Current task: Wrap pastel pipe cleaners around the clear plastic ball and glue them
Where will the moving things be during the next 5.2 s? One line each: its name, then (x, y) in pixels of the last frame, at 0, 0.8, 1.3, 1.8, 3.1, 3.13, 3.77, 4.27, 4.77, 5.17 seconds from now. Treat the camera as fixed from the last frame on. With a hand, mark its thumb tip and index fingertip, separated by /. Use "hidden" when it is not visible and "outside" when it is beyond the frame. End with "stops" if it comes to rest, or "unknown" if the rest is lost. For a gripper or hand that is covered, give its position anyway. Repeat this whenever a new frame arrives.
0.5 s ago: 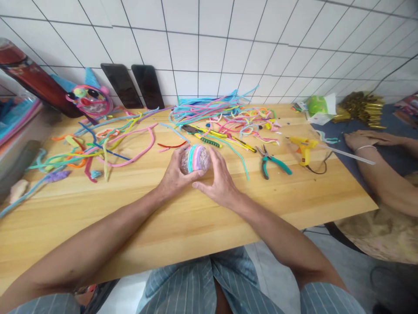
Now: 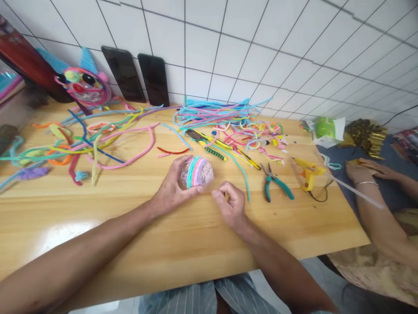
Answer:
straight pink pipe cleaner: hidden hidden hidden hidden hidden hidden hidden (287, 77) (291, 68) (296, 58)
left hand: (204, 188)/(192, 156) (203, 184)/(193, 155) (223, 248)/(233, 216) (212, 239)/(214, 203) (205, 118)/(206, 116) (208, 118)/(209, 115) (204, 116)/(203, 113) (203, 115)/(202, 116) unknown
right hand: (213, 190)/(220, 203) (221, 175)/(218, 180) (202, 207)/(200, 195) (190, 233)/(179, 239) (270, 126)/(267, 127) (270, 126)/(266, 126) (264, 126)/(262, 128) (281, 99)/(284, 104) (275, 98)/(279, 103) (264, 98)/(270, 108)

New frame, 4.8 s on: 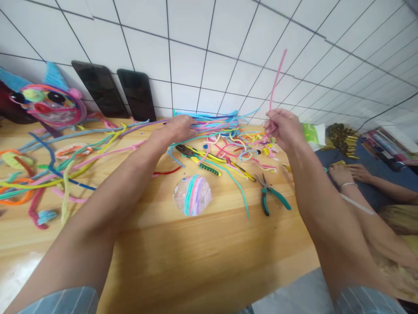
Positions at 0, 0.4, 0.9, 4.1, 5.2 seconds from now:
straight pink pipe cleaner: (276, 84) (285, 79) (239, 94) (192, 98) hidden
pale yellow pipe cleaner: hidden hidden hidden (268, 111) (278, 113)
right hand: (264, 112)/(268, 116) (257, 116)/(262, 124) (256, 129)/(254, 133) (269, 122)/(266, 124) (282, 115)/(280, 118)

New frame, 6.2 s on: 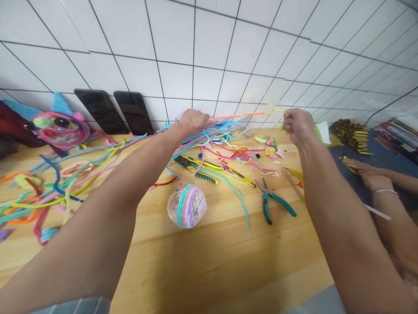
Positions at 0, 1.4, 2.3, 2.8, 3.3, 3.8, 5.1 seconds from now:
pale yellow pipe cleaner: (273, 110) (230, 264) (240, 255) (236, 261) (237, 257) (236, 258) (237, 262)
bright yellow pipe cleaner: (277, 108) (242, 313) (258, 207) (253, 236) stops
orange pipe cleaner: (236, 116) (213, 132) stops
pale peach pipe cleaner: hidden hidden hidden (230, 171) (240, 163) (271, 165) (268, 173)
left hand: (213, 123)/(204, 123) (198, 294)/outside (199, 270)/(199, 261) (195, 278)/(197, 272) (192, 278)/(195, 277) (192, 279)/(196, 277) (178, 239)/(163, 211)
right hand: (282, 108)/(289, 113) (258, 273)/(269, 286) (249, 207)/(248, 211) (235, 174)/(237, 178) (256, 169)/(254, 170) (274, 168)/(272, 163) (284, 215)/(284, 219)

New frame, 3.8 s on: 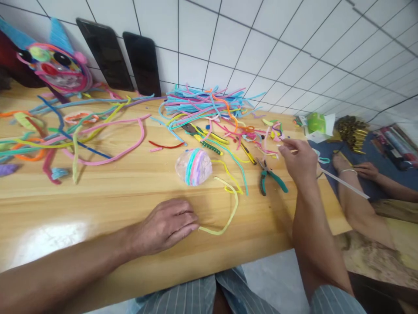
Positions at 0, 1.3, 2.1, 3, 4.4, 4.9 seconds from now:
pale peach pipe cleaner: (276, 145) (273, 150) (265, 147) (282, 109) (257, 200) (257, 200)
crinkled pink pipe cleaner: hidden hidden hidden (285, 136) hidden (292, 113)
left hand: (196, 223)/(198, 223) (184, 193)/(173, 166) (184, 185)/(174, 152) (177, 182)/(175, 154) (179, 183)/(176, 157) (180, 183)/(177, 159)
right hand: (278, 148)/(277, 144) (279, 188)/(278, 192) (264, 135)/(261, 136) (301, 104)/(297, 105) unknown

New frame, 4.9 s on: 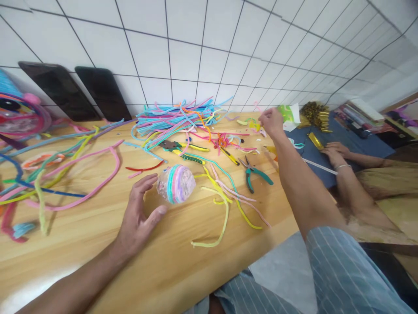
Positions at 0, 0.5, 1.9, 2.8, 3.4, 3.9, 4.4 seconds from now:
crinkled pink pipe cleaner: (260, 111) (258, 103) (256, 183) (254, 195) (255, 199) (254, 226) (257, 282)
left hand: (164, 204)/(157, 181) (161, 203)/(152, 180) (229, 226)/(218, 216) (251, 220)/(235, 222) (247, 235)/(234, 239) (239, 209)/(234, 216) (248, 211)/(235, 205)
right hand: (259, 118)/(260, 116) (256, 115)/(259, 113) (256, 186)/(260, 186) (263, 180)/(259, 183) (261, 171)/(265, 179) (234, 215)/(237, 220) (236, 231)/(229, 233)

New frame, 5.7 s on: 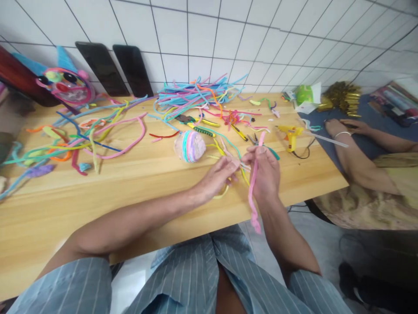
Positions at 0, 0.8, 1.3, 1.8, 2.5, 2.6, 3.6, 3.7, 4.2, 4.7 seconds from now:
crinkled pink pipe cleaner: (253, 181) (244, 151) (251, 124) (239, 116) (250, 135) (259, 141) (251, 146) (253, 145) (209, 136) (246, 189)
left hand: (244, 160)/(238, 169) (249, 167)/(239, 178) (242, 164)/(236, 171) (239, 158)/(231, 161) (237, 149)/(232, 153) (240, 156)/(233, 160) (246, 163)/(239, 168) (244, 163)/(239, 168) (237, 164)/(231, 170) (242, 158)/(235, 168)
right hand: (258, 144)/(249, 153) (250, 113)/(247, 121) (261, 103)/(249, 111) (232, 126)/(229, 134) (243, 144)/(243, 153) (248, 147)/(248, 156) (243, 148)/(243, 157) (242, 150)/(242, 156) (233, 156)/(228, 157) (246, 169)/(239, 172)

